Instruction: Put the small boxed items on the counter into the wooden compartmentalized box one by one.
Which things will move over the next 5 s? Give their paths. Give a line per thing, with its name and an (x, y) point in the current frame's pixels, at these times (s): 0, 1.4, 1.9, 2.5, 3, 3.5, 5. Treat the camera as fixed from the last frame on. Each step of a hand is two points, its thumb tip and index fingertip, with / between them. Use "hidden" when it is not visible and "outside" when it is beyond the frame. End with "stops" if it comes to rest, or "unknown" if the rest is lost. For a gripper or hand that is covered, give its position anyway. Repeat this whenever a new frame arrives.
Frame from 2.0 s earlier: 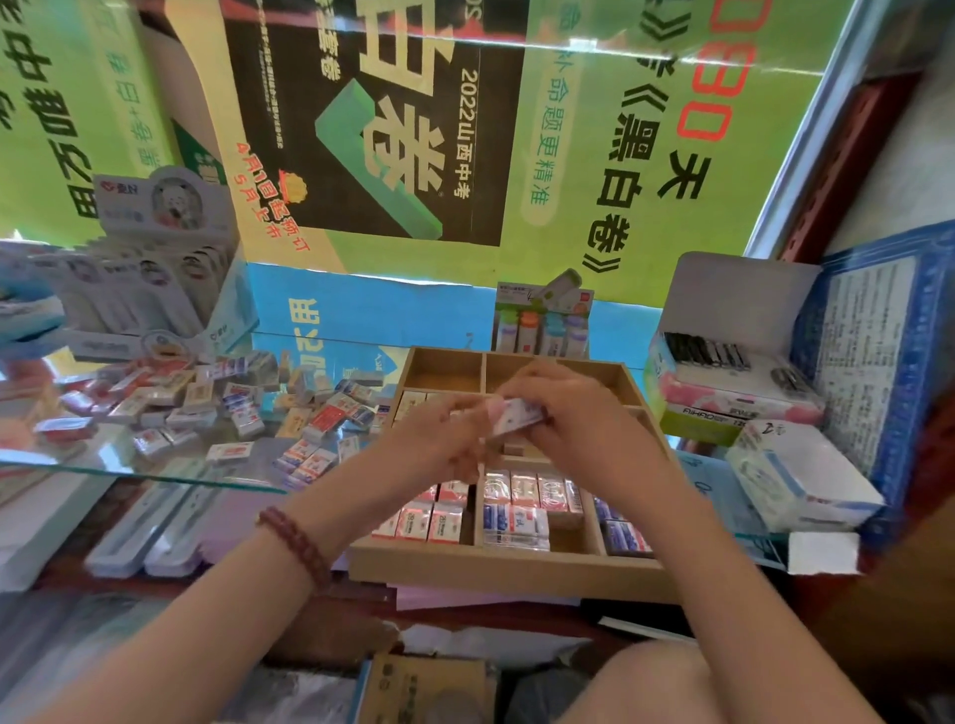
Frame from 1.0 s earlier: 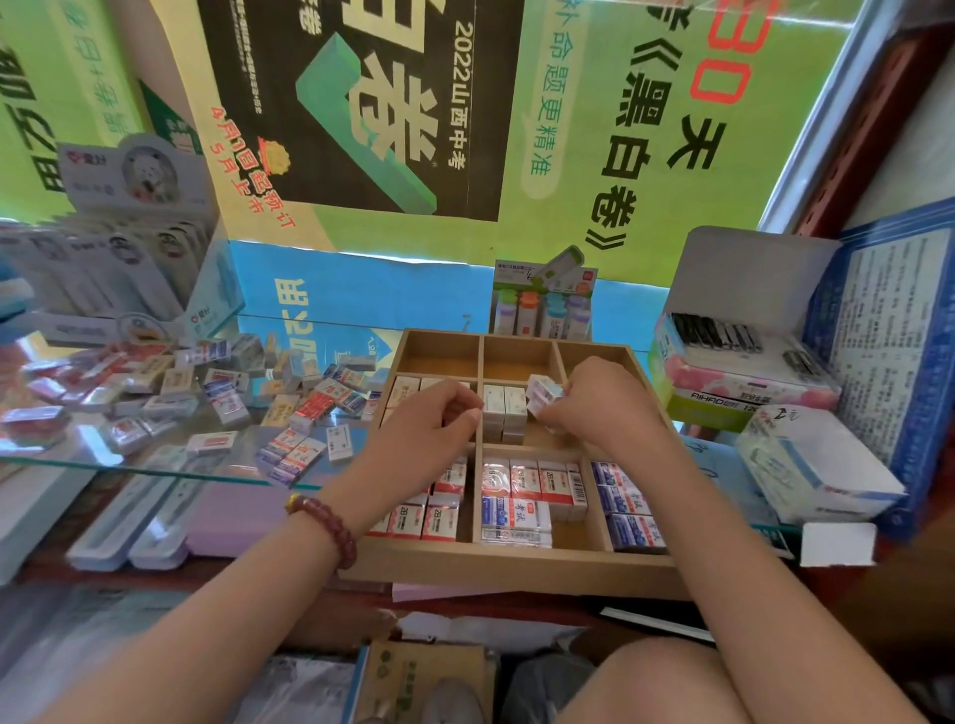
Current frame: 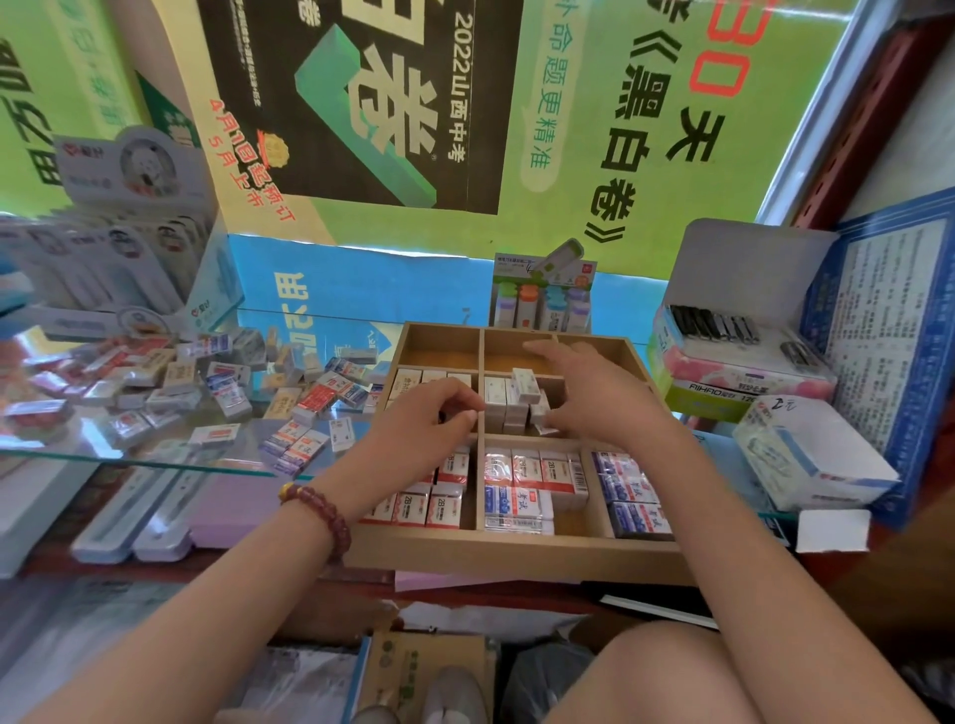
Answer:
bunch of white boxed erasers: hidden hidden hidden hidden (256, 356) (162, 392) (164, 417)
left hand: (475, 407)/(487, 403) (457, 407)/(477, 407) (290, 419)/(312, 419) (194, 439)/(184, 411) (188, 407)/(195, 391) (172, 380)/(192, 371) (169, 386)/(186, 392)
right hand: (541, 421)/(526, 342) (544, 415)/(552, 344) (349, 387)/(331, 374) (282, 344)/(253, 325) (251, 354)/(258, 338) (200, 395)/(187, 394) (327, 332)/(303, 329)

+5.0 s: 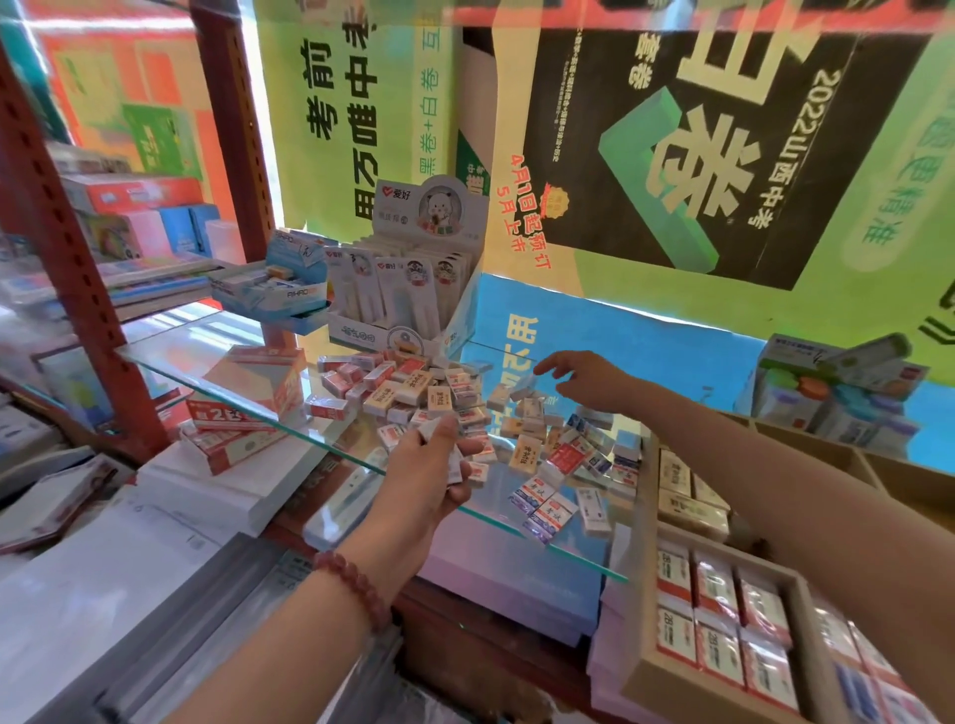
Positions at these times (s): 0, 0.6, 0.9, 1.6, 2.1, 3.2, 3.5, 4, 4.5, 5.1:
bunch of white boxed erasers: (442, 445) (440, 443) (485, 463) (835, 531) (890, 546) (942, 515) (943, 500) outside (918, 537) (900, 545)
left hand: (453, 416)/(463, 425) (457, 417)/(469, 421) (480, 437)/(510, 440) (835, 484)/(892, 514) (911, 509)/(888, 524) outside/(935, 505) (877, 429)/(942, 505) (919, 556)/(926, 508) (914, 551)/(900, 538) (889, 550)/(889, 537)
right hand: (567, 385)/(540, 377) (499, 376)/(501, 346) (575, 402)/(562, 408) (790, 500)/(836, 472) (875, 612)/(842, 467) (913, 557)/(901, 456) (908, 531)/(915, 443) (935, 543)/(942, 481) (899, 564)/(895, 534) (903, 573)/(900, 536)

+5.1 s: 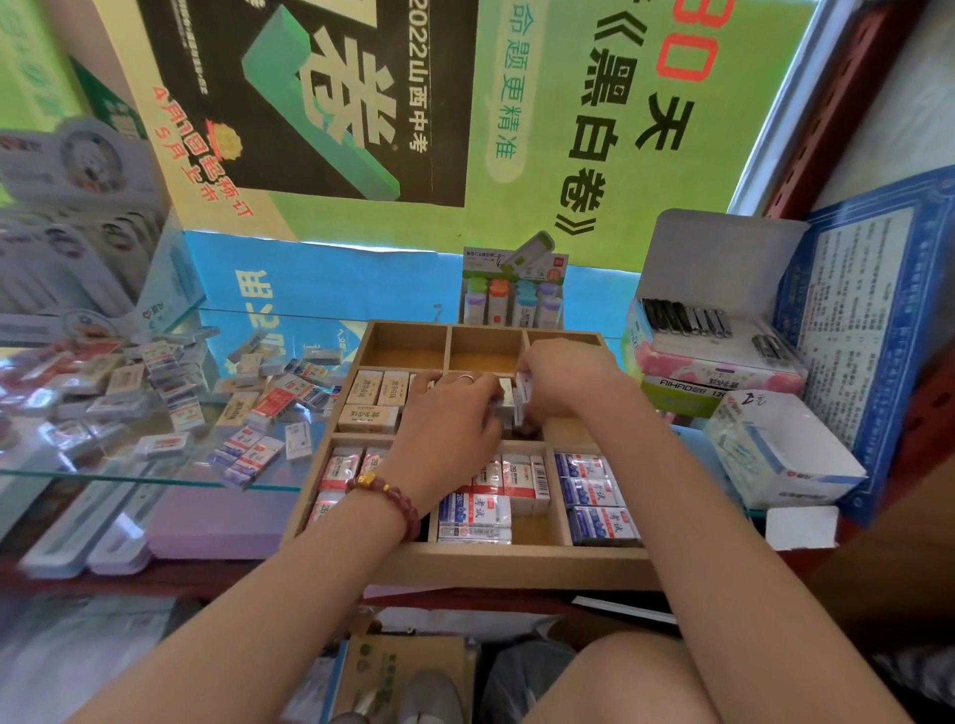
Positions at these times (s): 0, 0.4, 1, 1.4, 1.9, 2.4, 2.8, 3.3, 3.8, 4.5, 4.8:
bunch of white boxed erasers: (521, 394) (525, 395) (568, 354) (530, 395) (526, 399) (524, 393) (524, 395) (524, 395) (524, 395) hidden hidden
left hand: (499, 401)/(507, 391) (500, 402)/(508, 391) (462, 397)/(498, 386) (459, 398)/(492, 390) (456, 396)/(486, 386) (452, 392)/(483, 380) (354, 358)/(397, 350) (84, 389)/(129, 376) (69, 483)/(104, 486) (86, 447)/(118, 441) (60, 434)/(86, 430)
right hand: (524, 414)/(526, 387) (519, 420)/(515, 373) (560, 376)/(562, 326) (524, 415)/(519, 369) (515, 430)/(518, 368) (512, 421)/(527, 358) (566, 352)/(557, 330) (303, 376)/(281, 389) (229, 425)/(209, 424) (233, 339)/(238, 311) (213, 369)/(219, 335)

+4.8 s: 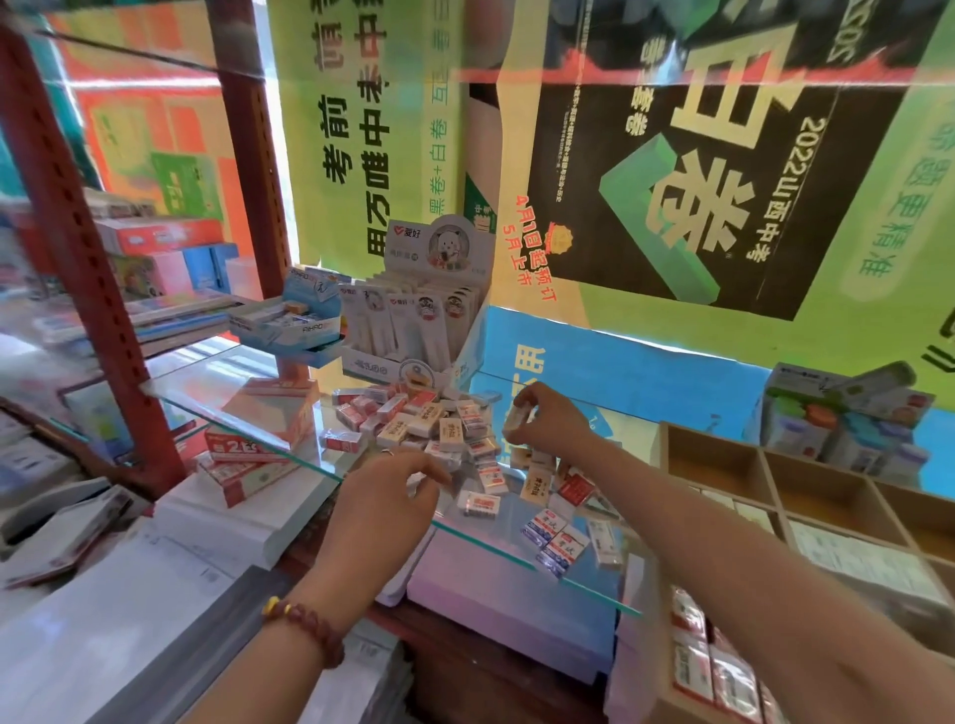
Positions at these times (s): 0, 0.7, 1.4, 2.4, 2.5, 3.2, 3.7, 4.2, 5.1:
tan boxed eraser: (516, 422) (454, 461) (444, 463) (449, 467) (451, 466) (493, 464) (493, 487) stops
white boxed eraser: hidden hidden (527, 454) (541, 431) (531, 439) (537, 454) (684, 423) (898, 513) (935, 556)
white boxed eraser with blue print: (604, 540) (604, 540) (604, 540) (604, 540) (604, 540) (604, 540) (607, 550) (669, 479) (888, 569)
left hand: (428, 475)/(455, 481) (472, 466)/(482, 454) (458, 461)/(466, 451) (462, 468)/(472, 457) (461, 466)/(472, 455) (516, 471)/(504, 449) (632, 568)/(633, 517) (705, 512)/(704, 458) (950, 601)/outside
right hand: (506, 436)/(514, 405) (467, 503)/(451, 437) (523, 479)/(501, 422) (538, 448)/(520, 403) (532, 458)/(512, 417) (536, 472)/(526, 444) (666, 420)/(678, 401) (871, 508)/(887, 477) (896, 587)/(922, 528)

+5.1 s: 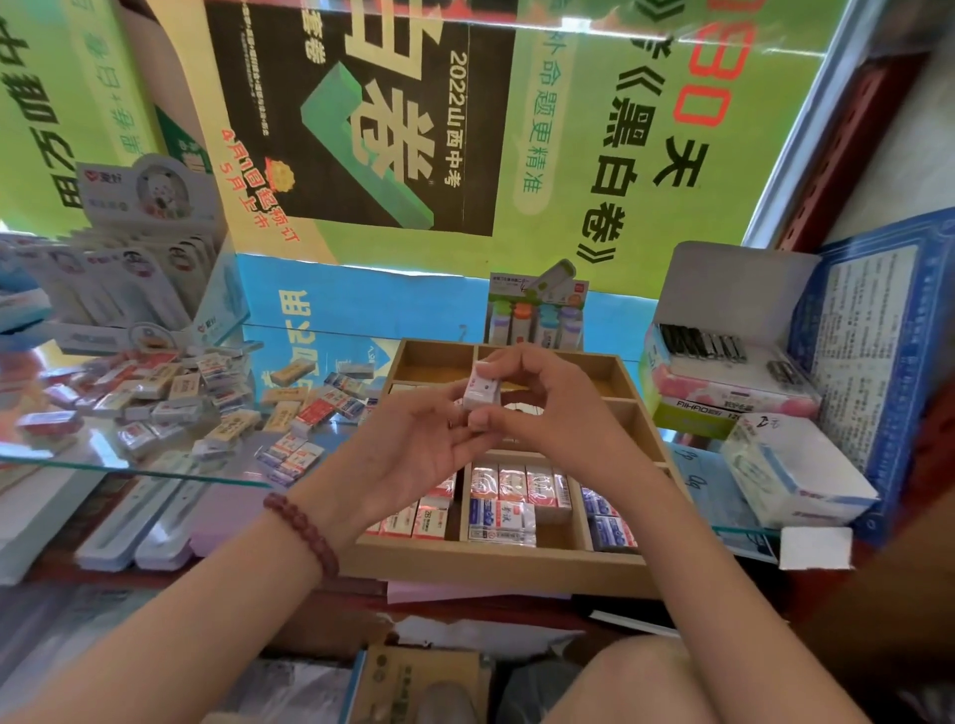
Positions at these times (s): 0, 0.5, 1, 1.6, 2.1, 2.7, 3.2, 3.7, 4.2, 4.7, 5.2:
white boxed eraser: (482, 388) (455, 407) (465, 400) (513, 428) (503, 429) (503, 437) (502, 434) (515, 428) (505, 432) stops
white boxed eraser with blue print: (472, 406) (448, 420) (455, 411) (510, 439) (500, 440) stops
left hand: (482, 414)/(512, 382) (465, 394)/(484, 388) (467, 374)/(495, 380) (461, 379)/(481, 392) (461, 395)/(477, 398) (486, 435)/(501, 437) (486, 441)/(505, 431) (495, 440)/(504, 422) (488, 437)/(498, 426) (497, 446)/(511, 418) (502, 451)/(511, 416)
right hand: (470, 416)/(478, 372) (499, 434)/(450, 375) (466, 421)/(451, 368) (506, 442)/(501, 402) (495, 444)/(486, 413) (543, 405)/(531, 402) (505, 434)/(503, 423) (529, 415)/(527, 407) (510, 420)/(502, 411) (517, 420)/(517, 421) (527, 424)/(507, 420)

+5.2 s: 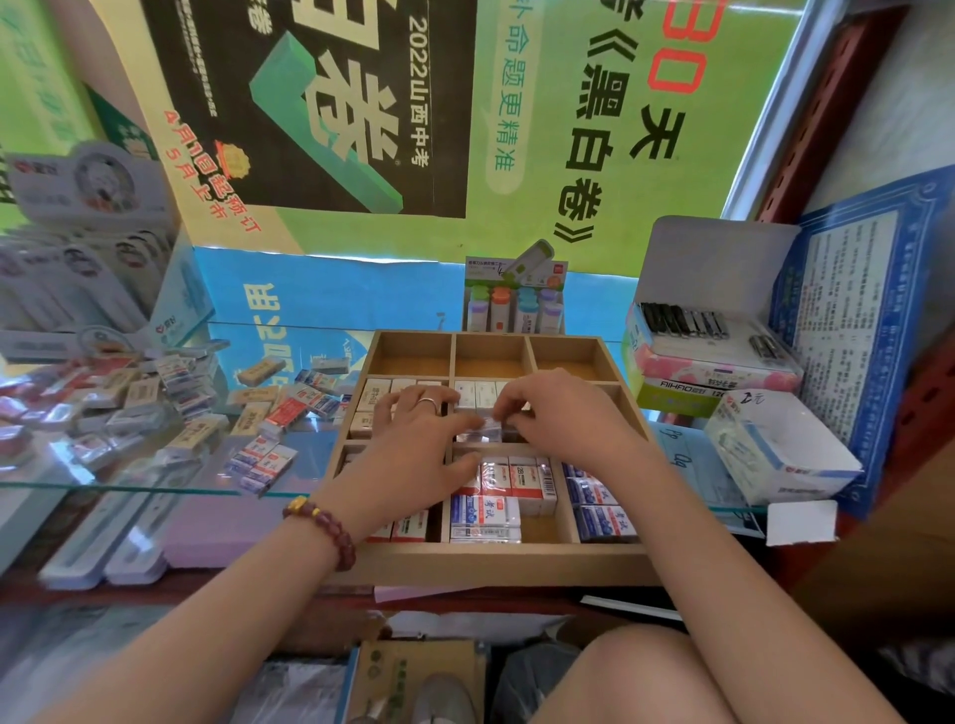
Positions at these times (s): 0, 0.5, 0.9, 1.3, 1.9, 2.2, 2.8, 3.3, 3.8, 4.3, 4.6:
white boxed eraser: (483, 424) (509, 426) (485, 420) (486, 433) (475, 433) (475, 433) (475, 433) (475, 433) hidden hidden hidden
left hand: (483, 443)/(492, 406) (473, 434)/(485, 411) (474, 436)/(490, 411) (476, 434)/(481, 416) (406, 387)/(420, 384) (327, 397)/(340, 397) (189, 467)/(174, 431) (210, 453)/(198, 412) (194, 475)/(191, 429) (206, 463)/(220, 428) (207, 453)/(218, 420)
right hand: (508, 413)/(487, 410) (527, 407)/(511, 404) (499, 411)/(483, 414) (513, 415)/(501, 429) (531, 387)/(507, 391) (509, 323)/(474, 330) (292, 385)/(258, 410) (271, 401)/(243, 423) (314, 379)/(279, 398) (374, 351)/(342, 362) (330, 358)/(318, 344)

